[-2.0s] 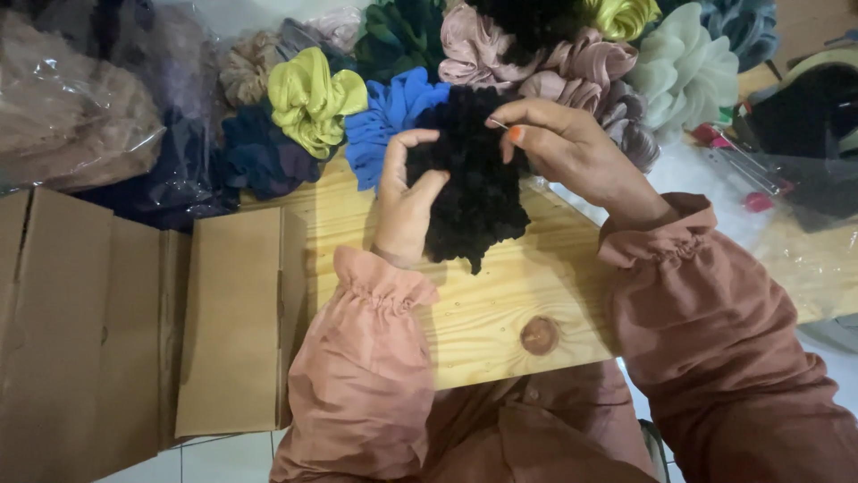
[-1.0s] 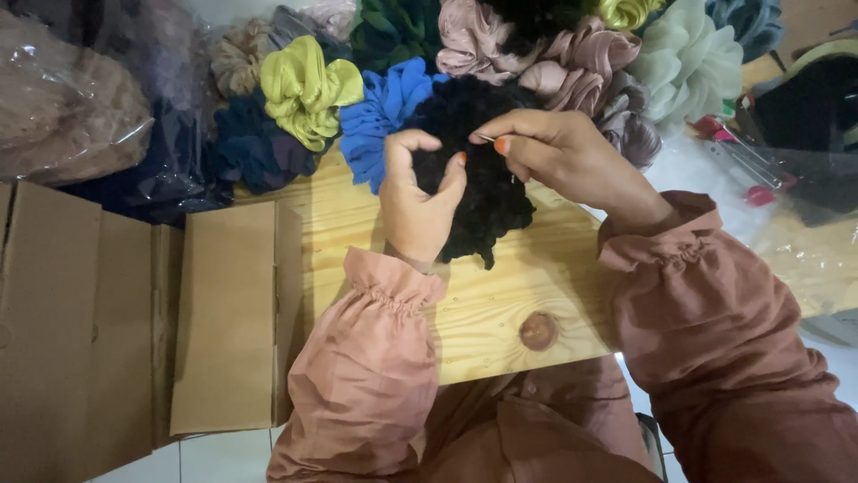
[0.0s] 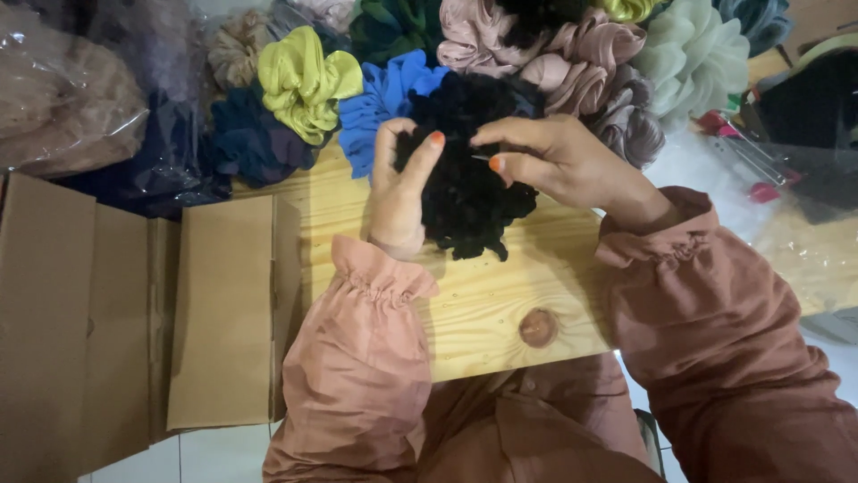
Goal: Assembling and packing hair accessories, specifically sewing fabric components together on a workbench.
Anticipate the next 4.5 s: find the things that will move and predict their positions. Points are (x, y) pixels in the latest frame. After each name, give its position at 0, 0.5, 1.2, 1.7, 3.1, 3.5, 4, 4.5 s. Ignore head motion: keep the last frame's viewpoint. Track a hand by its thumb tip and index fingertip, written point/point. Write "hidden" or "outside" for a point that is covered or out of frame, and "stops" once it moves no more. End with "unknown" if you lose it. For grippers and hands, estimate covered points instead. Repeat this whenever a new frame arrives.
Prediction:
small metal thread snips: (484, 158) (491, 144) (501, 138) (494, 143) (489, 145) (497, 133) (490, 148) (495, 146)
left hand: (439, 143)/(417, 130) (434, 154)/(406, 128) (436, 164)/(425, 135) (461, 160)/(442, 156) (457, 149)/(435, 140) (453, 159)/(428, 126) (459, 167)/(433, 132) (443, 154)/(416, 121)
right hand: (497, 160)/(469, 139) (506, 145)/(472, 133) (515, 138)/(484, 127) (509, 144)/(475, 130) (502, 148)/(476, 126) (511, 134)/(478, 112) (503, 154)/(469, 134) (512, 144)/(482, 143)

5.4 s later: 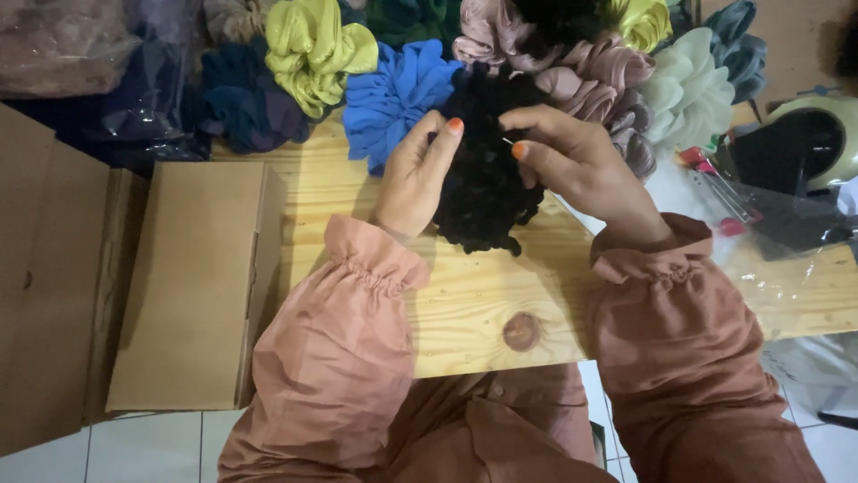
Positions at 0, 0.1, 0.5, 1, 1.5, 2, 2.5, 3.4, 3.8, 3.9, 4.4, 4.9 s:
small metal thread snips: (509, 142) (507, 143) (504, 146) (527, 163) (515, 143) (506, 147) (520, 134) (526, 139) (523, 132) (521, 135) (529, 139) (524, 128)
left hand: (459, 132)/(459, 146) (470, 134)/(457, 136) (463, 152)/(446, 112) (472, 145)/(444, 112) (466, 157)/(446, 123) (469, 160)/(464, 94) (461, 170)/(467, 152) (467, 143)/(444, 122) (470, 152)/(459, 123) (472, 152)/(457, 130) (472, 158)/(457, 143) (470, 164)/(459, 153)
right hand: (522, 146)/(497, 123) (519, 147)/(495, 126) (512, 151)/(493, 126) (533, 165)/(504, 142) (526, 147)/(502, 134) (519, 153)/(491, 125) (529, 139)/(498, 134) (538, 145)/(509, 122) (542, 140)/(511, 110) (536, 144)/(506, 118) (544, 143)/(512, 122) (543, 131)/(516, 117)

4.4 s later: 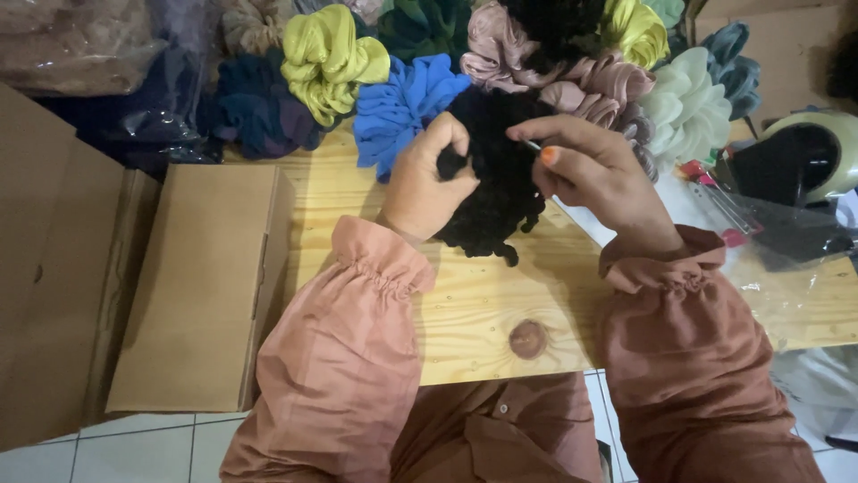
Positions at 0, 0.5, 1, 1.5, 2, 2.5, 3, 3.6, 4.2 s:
black ruffled scrunchie: (493, 173) (497, 170) (499, 165) (499, 169) (498, 168) (491, 145) (477, 131) (477, 130) (486, 139)
small metal thread snips: (535, 146) (530, 137) (522, 148) (539, 138) (525, 144) (530, 147) (513, 130) (508, 123) (500, 121)
left hand: (477, 166)/(464, 151) (476, 172)/(466, 160) (481, 174)/(473, 162) (485, 165)/(455, 164) (486, 168)/(463, 133) (460, 156)/(473, 142) (488, 150)/(456, 160) (454, 151)/(459, 93) (459, 159)/(458, 136)
right hand: (549, 150)/(518, 130) (548, 139)/(521, 126) (535, 152)/(506, 132) (551, 144)/(520, 125) (540, 147)/(513, 129) (546, 151)/(519, 141) (523, 136)/(503, 130) (516, 127)/(495, 130) (508, 123)/(508, 163)

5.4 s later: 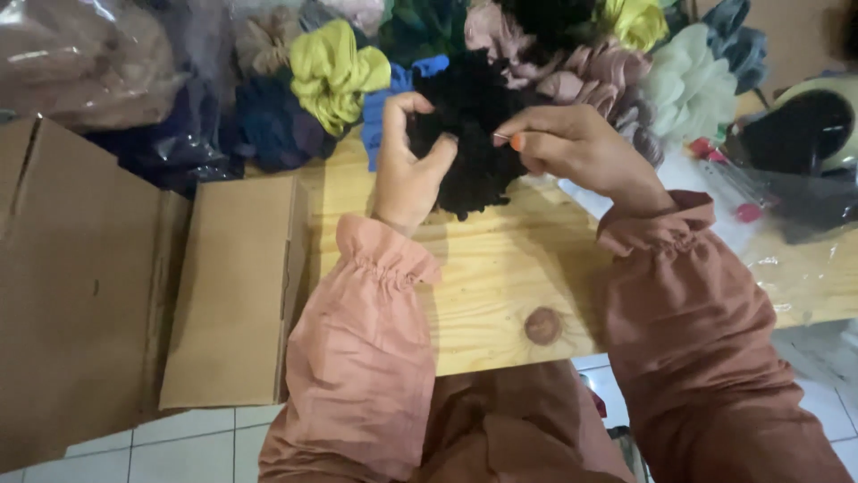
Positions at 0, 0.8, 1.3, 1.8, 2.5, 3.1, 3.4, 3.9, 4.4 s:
black ruffled scrunchie: (472, 133) (480, 139) (477, 140) (474, 137) (471, 138) (477, 140) (480, 139) (482, 145) (483, 151)
left hand: (447, 134)/(429, 107) (481, 145)/(453, 149) (480, 158)/(457, 151) (472, 146)/(445, 149) (463, 146)/(447, 114) (465, 151)/(458, 119) (463, 152)/(462, 95) (467, 162)/(461, 133) (474, 152)/(449, 142)
right hand: (519, 137)/(512, 151) (512, 134)/(487, 128) (507, 139)/(490, 138) (519, 124)/(493, 125) (509, 138)/(488, 117) (524, 134)/(498, 113) (512, 143)/(489, 121) stops

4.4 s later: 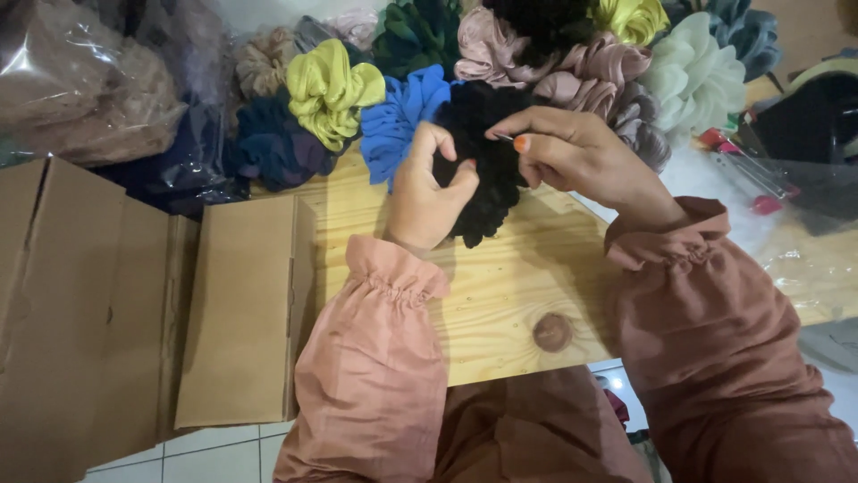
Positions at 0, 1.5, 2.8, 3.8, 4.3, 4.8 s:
small metal thread snips: (507, 138) (502, 138) (494, 168) (503, 146) (501, 144) (511, 139)
left hand: (473, 162)/(448, 154) (467, 165)/(465, 152) (440, 151)/(442, 132) (468, 174)/(460, 125) (464, 168)/(464, 134) (473, 150)/(444, 129)
right hand: (521, 139)/(491, 131) (514, 140)/(491, 128) (508, 173)/(481, 155) (517, 146)/(489, 135) (513, 148)/(491, 139) (522, 142)/(495, 128)

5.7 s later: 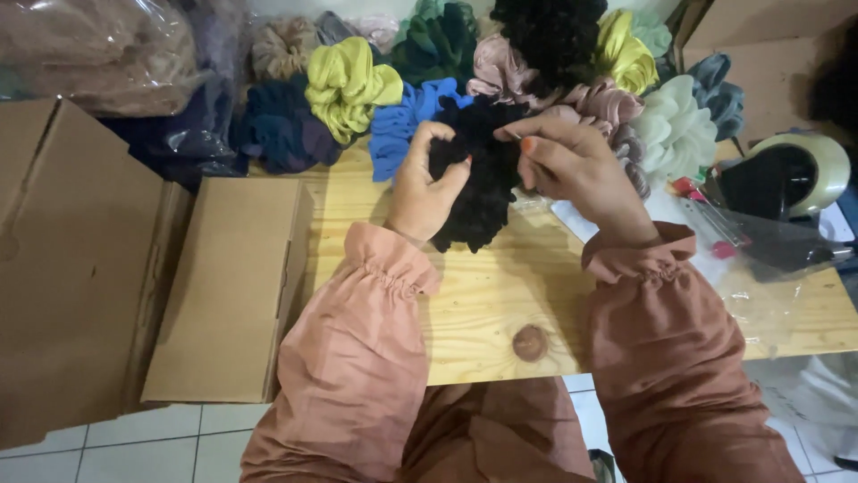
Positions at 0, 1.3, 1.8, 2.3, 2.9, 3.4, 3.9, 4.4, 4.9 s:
small metal thread snips: (517, 137) (534, 126) (509, 157) (507, 157) (523, 144) (502, 181) (512, 162) (525, 142) (526, 152)
left hand: (466, 156)/(454, 136) (457, 170)/(457, 101) (474, 147)/(460, 153) (480, 159)/(460, 156) (450, 161)/(470, 135) (471, 148)/(443, 149) (459, 145)/(439, 143) (479, 154)/(471, 151) (471, 158)/(500, 135)
right hand: (526, 143)/(500, 132) (543, 126)/(518, 126) (520, 158)/(493, 150) (517, 160)/(496, 150) (530, 147)/(509, 136) (512, 182)/(484, 163) (523, 166)/(496, 150) (538, 149)/(511, 135) (535, 158)/(509, 140)

